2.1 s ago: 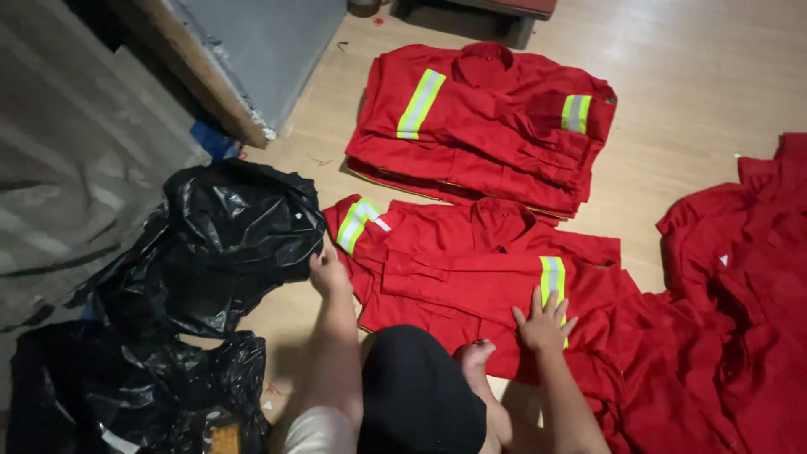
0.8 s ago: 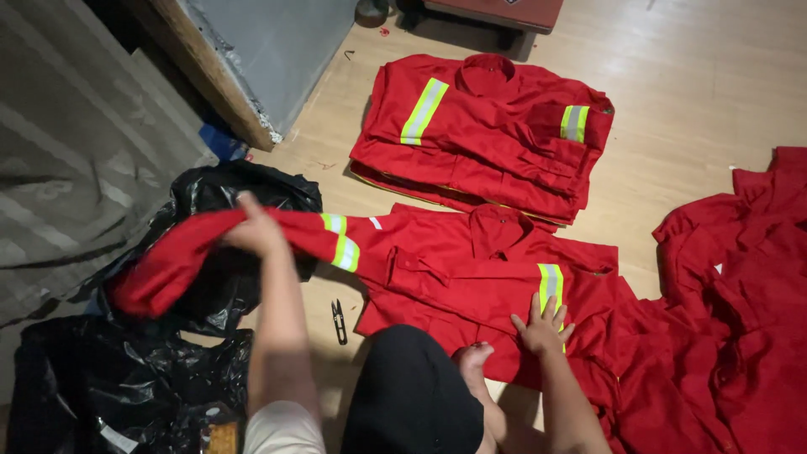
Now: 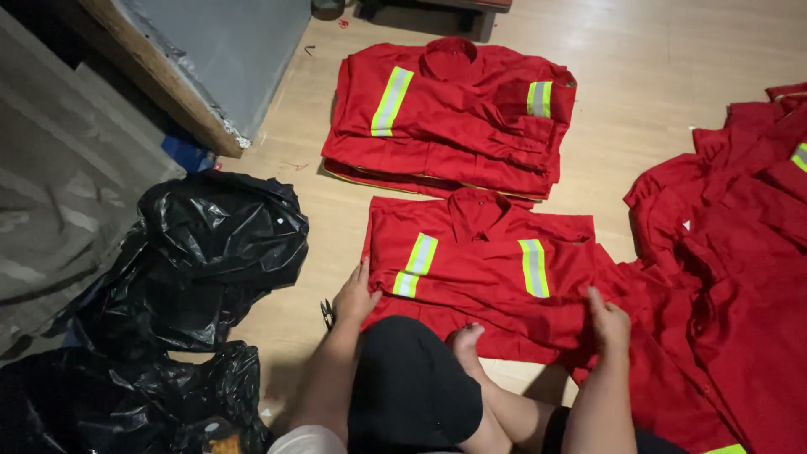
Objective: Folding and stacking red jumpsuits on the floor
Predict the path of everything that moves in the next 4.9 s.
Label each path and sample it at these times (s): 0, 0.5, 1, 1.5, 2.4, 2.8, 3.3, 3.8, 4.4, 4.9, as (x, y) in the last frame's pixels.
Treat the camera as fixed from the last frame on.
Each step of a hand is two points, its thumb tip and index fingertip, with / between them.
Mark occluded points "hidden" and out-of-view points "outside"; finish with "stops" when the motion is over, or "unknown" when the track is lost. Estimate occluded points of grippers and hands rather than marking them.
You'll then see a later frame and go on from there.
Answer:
left hand: (382, 293)/(367, 256) (377, 289)/(370, 281) (365, 280)/(372, 261) (359, 294)/(373, 265) (410, 270)/(403, 246) (404, 275)/(387, 242) (398, 233)/(409, 217) (383, 231)/(375, 224) (406, 271)/(388, 240) (391, 268)/(373, 269)
right hand: (585, 289)/(594, 306) (556, 311)/(571, 317) (571, 302)/(585, 299) (576, 283)/(578, 279) (577, 256)/(597, 245) (529, 278)/(548, 262) (573, 242)/(570, 245) (588, 240)/(592, 233) (581, 250)/(587, 258) (568, 282)/(603, 279)

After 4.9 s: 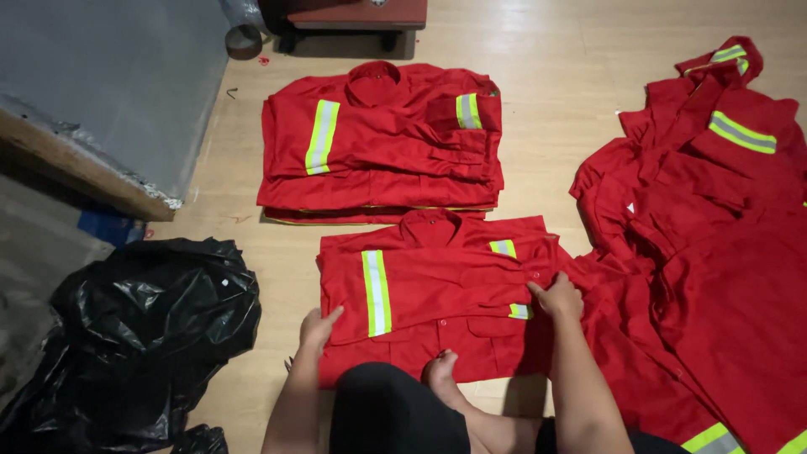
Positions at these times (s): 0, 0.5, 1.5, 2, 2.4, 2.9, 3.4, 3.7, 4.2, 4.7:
red jumpsuit with reflective stripes: (439, 300) (433, 298) (440, 268) (402, 184) (388, 143) stops
red jumpsuit with reflective stripes: (741, 334) (741, 334) (741, 334) (741, 334) (741, 334) (741, 334) outside outside (658, 378) (619, 349)
left hand: (350, 306)/(333, 310) (346, 305)/(324, 308) (333, 269)/(331, 245) (276, 169)/(260, 141) (359, 214)/(329, 195) (448, 308)/(433, 290) (465, 351)/(456, 330) (468, 355)/(460, 335) (503, 390)/(487, 364) (475, 337)/(474, 323)
right hand: (527, 286)/(560, 275) (508, 290)/(538, 277) (546, 271)/(551, 235) (523, 165)/(526, 136) (508, 192)/(531, 177) (646, 316)/(660, 305) (709, 356)/(700, 350) (696, 344)/(690, 344) (482, 299)/(480, 294) (477, 351)/(489, 328)

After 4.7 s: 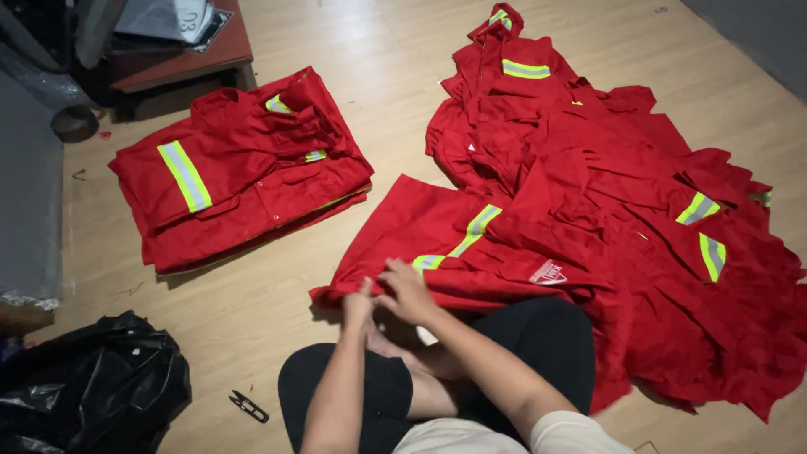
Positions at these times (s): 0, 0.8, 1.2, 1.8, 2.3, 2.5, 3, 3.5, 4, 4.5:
red jumpsuit with reflective stripes: (485, 252) (371, 262) (343, 272) (340, 281) (336, 281) (337, 283) (346, 277) (340, 287) (344, 279) (341, 280)
left hand: (381, 295)/(379, 285) (310, 273)/(282, 272) (362, 279)/(372, 253) (354, 284)/(347, 266) (361, 269)/(374, 262) (399, 298)/(370, 262) (379, 299)/(351, 267) (366, 313)/(344, 267) (346, 288)/(326, 263) (369, 285)/(362, 273)
right hand: (377, 299)/(379, 276) (450, 255)/(460, 246) (387, 328)/(385, 324) (387, 322)/(385, 302) (376, 337)/(377, 300) (394, 300)/(399, 292) (403, 292)/(407, 290) (390, 298)/(390, 304) (439, 253)/(486, 235) (421, 250)/(417, 246)

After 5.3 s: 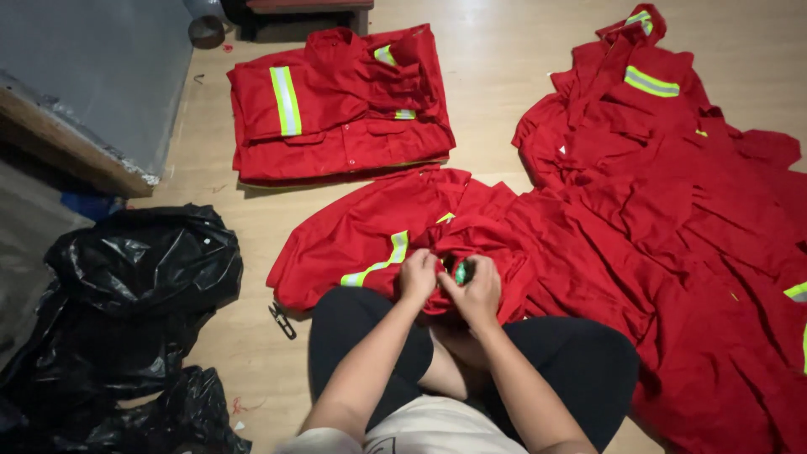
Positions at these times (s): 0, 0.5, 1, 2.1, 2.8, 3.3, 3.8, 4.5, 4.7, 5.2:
red jumpsuit with reflective stripes: (410, 246) (398, 250) stops
left hand: (432, 255)/(435, 255) (423, 268)/(415, 259) (427, 279)/(429, 247) (427, 243)/(426, 251) (434, 274)/(421, 252) (417, 253)/(412, 248) (409, 242)/(419, 241) (407, 250)/(404, 247) (444, 265)/(435, 253) (413, 244)/(415, 240)
right hand: (440, 278)/(468, 261) (470, 251)/(469, 250) (466, 251)/(464, 244) (441, 275)/(457, 256) (459, 254)/(442, 254) (458, 251)/(457, 249) (435, 275)/(435, 266) (486, 252)/(483, 257) (470, 252)/(471, 257) (455, 265)/(463, 261)

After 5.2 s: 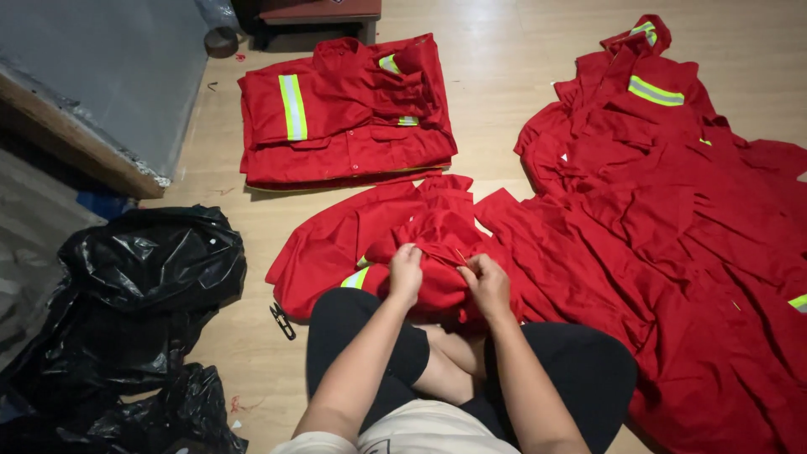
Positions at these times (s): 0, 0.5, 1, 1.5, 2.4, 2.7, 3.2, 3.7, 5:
left hand: (419, 247)/(420, 243) (414, 240)/(415, 237) (433, 255)/(438, 257) (436, 264)/(439, 270) (436, 258)/(436, 263) (448, 264)/(446, 262) (438, 258)/(434, 258) (430, 289)/(436, 260) (402, 252)/(404, 256)
right hand: (459, 269)/(467, 265) (435, 298)/(440, 301) (444, 278)/(450, 269) (473, 264)/(456, 261) (495, 255)/(492, 259) (461, 268)/(466, 272) (469, 271)/(468, 273) (478, 268)/(478, 273) (464, 271)/(465, 269)

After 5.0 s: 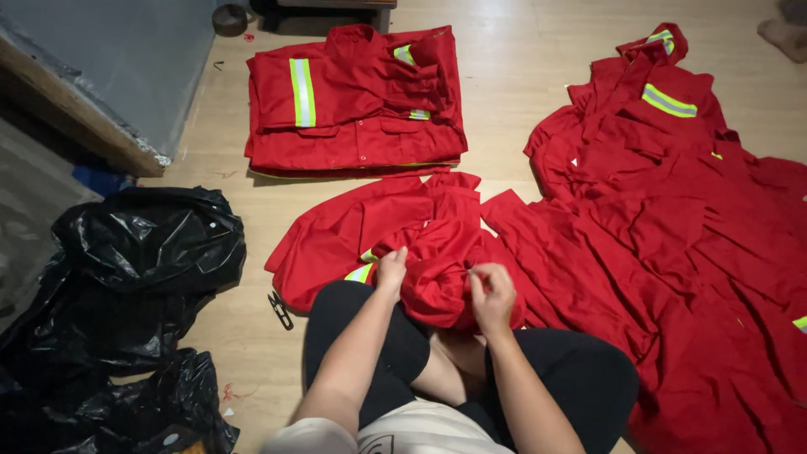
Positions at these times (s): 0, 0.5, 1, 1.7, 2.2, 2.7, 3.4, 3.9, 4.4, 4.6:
left hand: (406, 248)/(407, 252) (422, 254)/(424, 260) (369, 240)/(375, 245) (460, 264)/(451, 276) (434, 271)/(441, 263) (414, 268)/(420, 263) (401, 263)/(406, 256) (422, 260)/(426, 262) (428, 286)/(446, 272) (426, 286)/(441, 275)
right hand: (470, 271)/(471, 269) (442, 297)/(446, 303) (584, 262)/(596, 267) (466, 278)/(484, 259) (479, 275)/(474, 277) (505, 265)/(515, 254) (561, 264)/(569, 277) (437, 301)/(435, 295) (451, 289)/(450, 279) (449, 286)/(448, 279)

